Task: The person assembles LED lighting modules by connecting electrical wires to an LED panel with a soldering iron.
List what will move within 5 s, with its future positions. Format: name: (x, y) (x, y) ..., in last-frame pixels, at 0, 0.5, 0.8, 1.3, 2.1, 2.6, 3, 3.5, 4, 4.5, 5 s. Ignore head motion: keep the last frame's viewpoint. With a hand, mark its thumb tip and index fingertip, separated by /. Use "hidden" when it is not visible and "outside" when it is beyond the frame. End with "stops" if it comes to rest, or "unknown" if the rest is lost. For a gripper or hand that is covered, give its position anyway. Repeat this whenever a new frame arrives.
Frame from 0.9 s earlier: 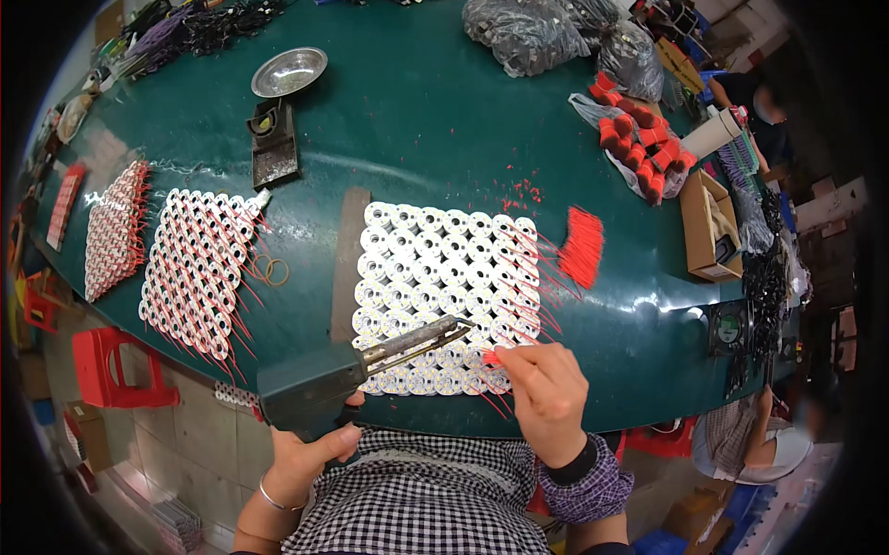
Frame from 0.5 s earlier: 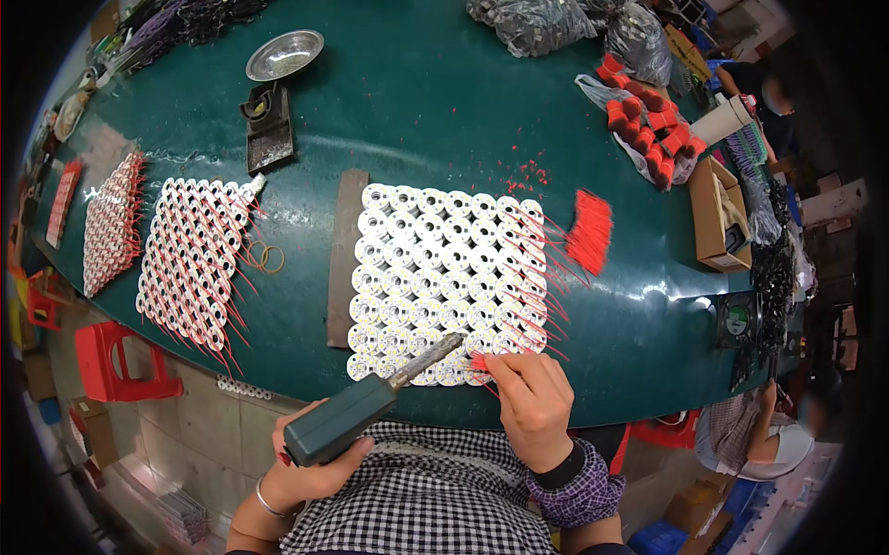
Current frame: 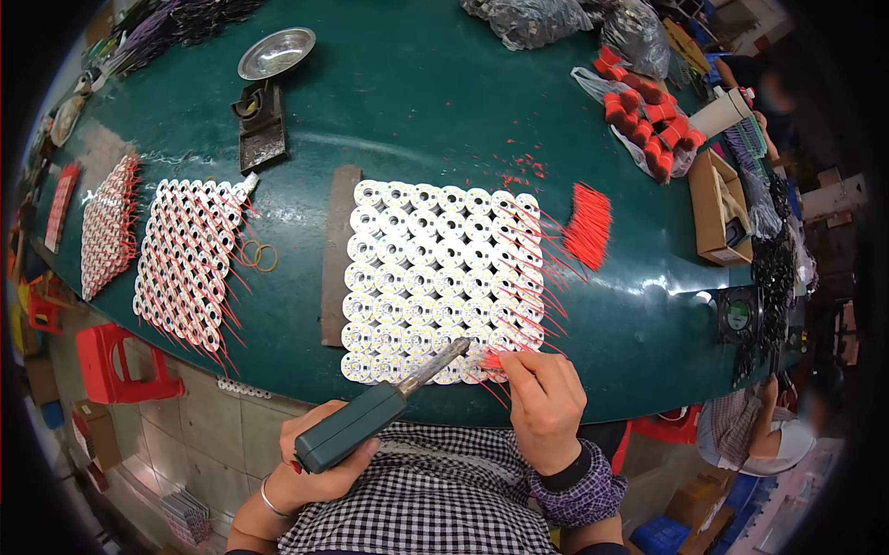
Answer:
dark green soldering gun: (372, 409) (369, 408) (373, 409) (375, 410) (373, 406) (385, 406) (364, 407) (367, 394) (375, 392) (364, 394) (377, 388)
small bunch of red wires: (492, 361) (477, 360) (476, 359) (475, 357) (484, 354) (485, 353) (484, 352) (477, 336) (476, 335) (479, 337) (483, 325)
left hand: (374, 450)/(364, 425) (370, 451)/(361, 427) (373, 448)/(363, 424) (373, 444)/(362, 429) (376, 442)/(363, 417) (381, 438)/(373, 417) (370, 442)/(358, 419) (370, 427)/(361, 401) (376, 424)/(367, 404) (371, 424)/(362, 402) (380, 423)/(367, 396)

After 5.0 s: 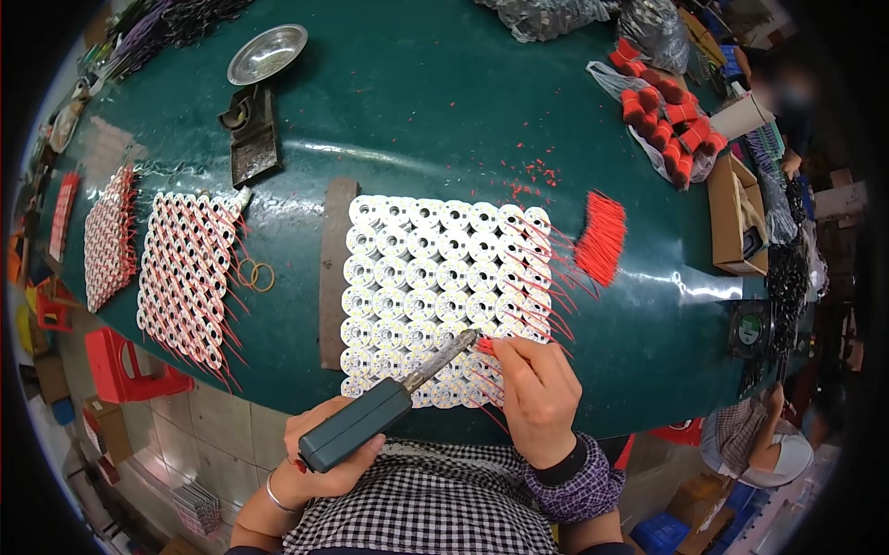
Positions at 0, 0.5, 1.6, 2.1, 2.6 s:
dark green soldering gun: (378, 407) (389, 403) (372, 387) (382, 389) (362, 396)
small bunch of red wires: (486, 345) (485, 347) (481, 326) stops
right hand: (509, 365)/(504, 341) (510, 363)/(502, 344) (507, 345)/(499, 320) (508, 344)/(499, 320) (513, 344)/(506, 320)

